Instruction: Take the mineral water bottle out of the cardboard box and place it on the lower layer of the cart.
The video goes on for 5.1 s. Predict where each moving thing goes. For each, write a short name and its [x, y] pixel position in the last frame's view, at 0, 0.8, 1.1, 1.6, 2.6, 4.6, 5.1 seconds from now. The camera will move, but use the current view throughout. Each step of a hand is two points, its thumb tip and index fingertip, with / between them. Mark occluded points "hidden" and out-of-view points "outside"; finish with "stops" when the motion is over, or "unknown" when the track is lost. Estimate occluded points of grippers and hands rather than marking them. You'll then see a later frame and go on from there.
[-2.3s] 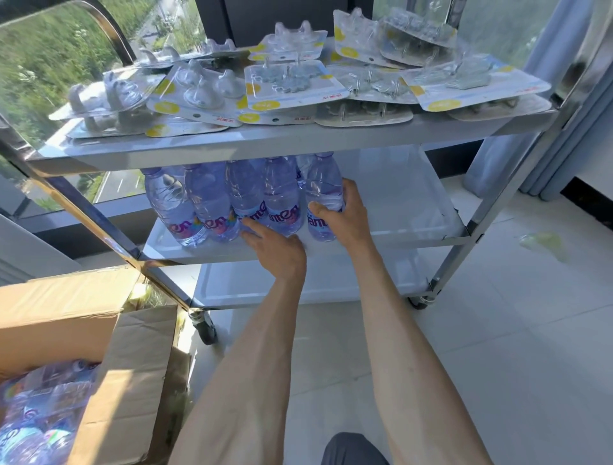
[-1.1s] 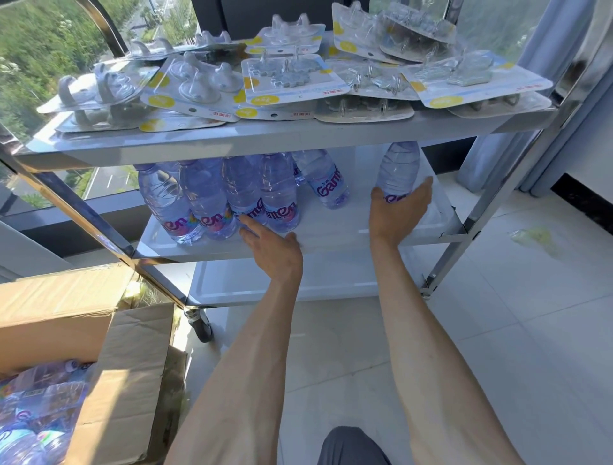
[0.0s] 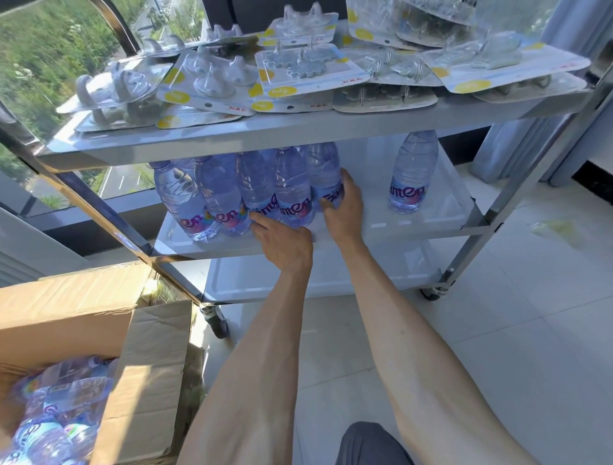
clear Ganten water bottle: [413, 173] [416, 169] [373, 171] [332, 175] [326, 182] hidden hidden
clear Ganten water bottle: hidden hidden hidden hidden hidden [151, 442] [142, 457]
left hand: [299, 229]/[249, 215] [301, 235]/[250, 216] [296, 236]/[251, 215] [294, 236]/[251, 214] [231, 284]/[225, 260] unknown
right hand: [324, 203]/[333, 176] [393, 185]/[449, 181] [365, 193]/[389, 181] [320, 191]/[354, 178] [313, 264]/[322, 241] outside unknown

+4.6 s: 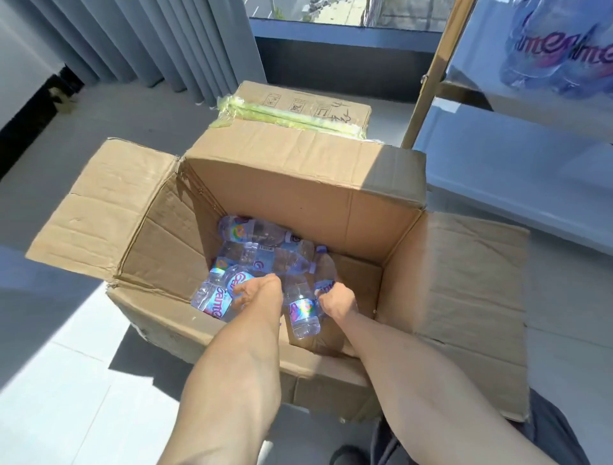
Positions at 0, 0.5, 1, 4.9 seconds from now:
clear Ganten water bottle: hidden hidden [266, 294] outside
clear Ganten water bottle: [325, 274] [328, 282] [332, 291] outside

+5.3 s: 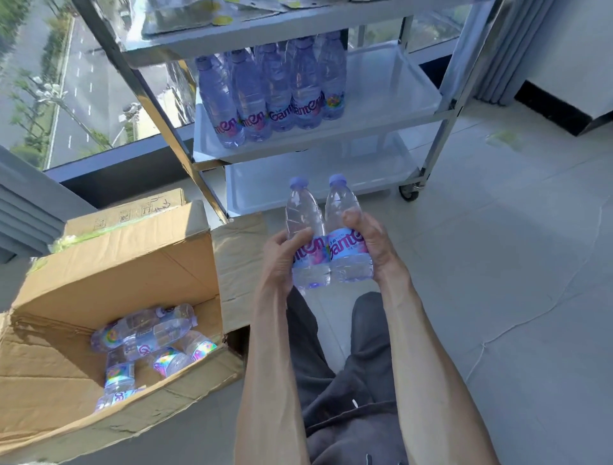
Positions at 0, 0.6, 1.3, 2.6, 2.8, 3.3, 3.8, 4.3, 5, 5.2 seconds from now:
clear Ganten water bottle: [306, 235] [386, 76] [399, 55] [395, 34] [395, 34] [395, 34] hidden hidden hidden hidden
clear Ganten water bottle: [346, 231] [403, 131] [418, 111] [358, 85] [363, 81] [359, 81] [354, 80] [355, 78] stops
clear Ganten water bottle: [196, 345] hidden hidden hidden hidden hidden hidden hidden [270, 170] hidden
left hand: [318, 233]/[313, 237] [385, 110]/[371, 103] [383, 87]/[365, 85] [370, 106]/[352, 104] [360, 113]/[358, 103] [346, 125]/[321, 116] [348, 125]/[324, 115] [317, 108]/[307, 116] [318, 112]/[303, 122] [319, 112]/[304, 124]
right hand: [345, 215]/[339, 219] [401, 129]/[408, 115] [415, 112]/[424, 98] [381, 102]/[375, 92] [363, 102]/[372, 91] [357, 100]/[365, 75] [354, 103]/[360, 79] [351, 104]/[363, 90] [328, 88]/[350, 87] [330, 97]/[346, 105]

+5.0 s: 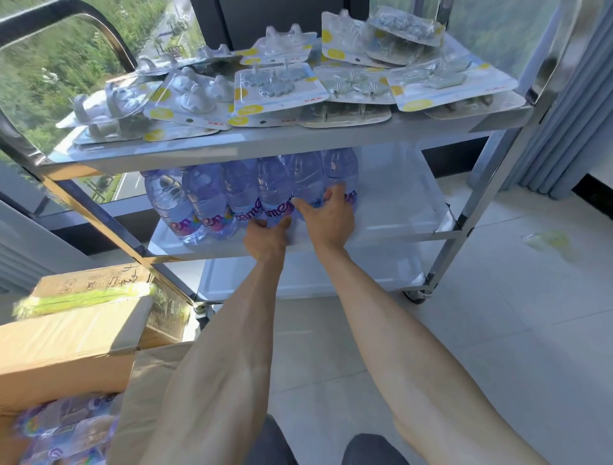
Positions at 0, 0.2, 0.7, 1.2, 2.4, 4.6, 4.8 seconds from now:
clear Ganten water bottle: [238, 263] hidden hidden hidden hidden [313, 397] outside
left hand: [288, 216]/[269, 225] [290, 216]/[270, 228] [259, 236]/[255, 237] [55, 363]/[65, 357] unknown
right hand: [294, 198]/[325, 197] [301, 204]/[322, 213] [316, 248]/[317, 239] [124, 318]/[120, 311] unknown

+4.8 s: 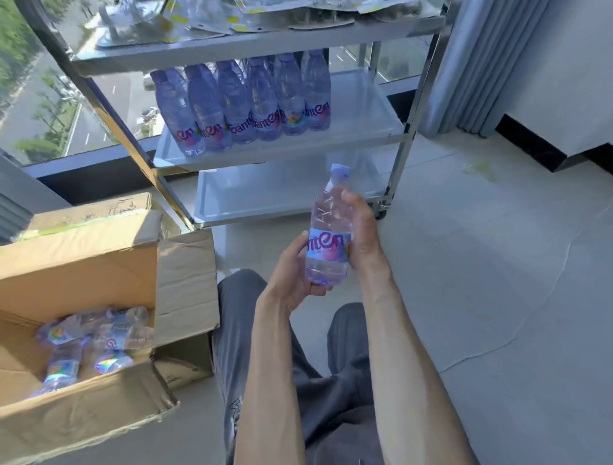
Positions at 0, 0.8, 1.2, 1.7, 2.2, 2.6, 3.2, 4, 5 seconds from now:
clear Ganten water bottle: [329, 228] [334, 238] [338, 217] [334, 166] [351, 92] [342, 86] [343, 88] [340, 91] [340, 91]
left hand: [317, 235]/[341, 252] [311, 238]/[343, 254] [314, 223]/[346, 229] [308, 178]/[318, 194] [301, 122]/[264, 122] [303, 131]/[262, 130] [303, 133]/[263, 129] [303, 136]/[266, 127] [117, 315]/[114, 320]
right hand: [333, 192]/[324, 202] [342, 197]/[330, 206] [343, 184]/[332, 199] [318, 174]/[339, 169] [328, 111]/[356, 99] [329, 105]/[353, 85] [335, 108]/[360, 96] [341, 148]/[352, 124] [115, 288]/[116, 284]

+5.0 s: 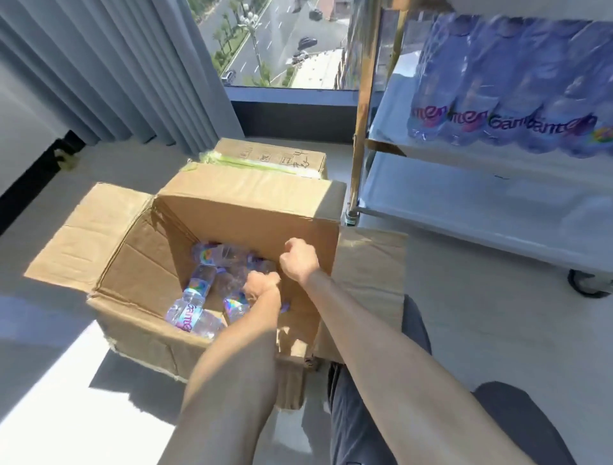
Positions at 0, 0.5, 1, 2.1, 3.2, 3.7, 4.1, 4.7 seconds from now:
clear Ganten water bottle: [241, 281] [249, 285] [256, 289] [276, 282] [496, 280] [574, 313] [579, 354] [605, 330]
right hand: [288, 258]/[286, 251] [306, 261]/[312, 259] [298, 265]/[301, 258] [315, 252]/[311, 232] [539, 302]/[528, 284] unknown

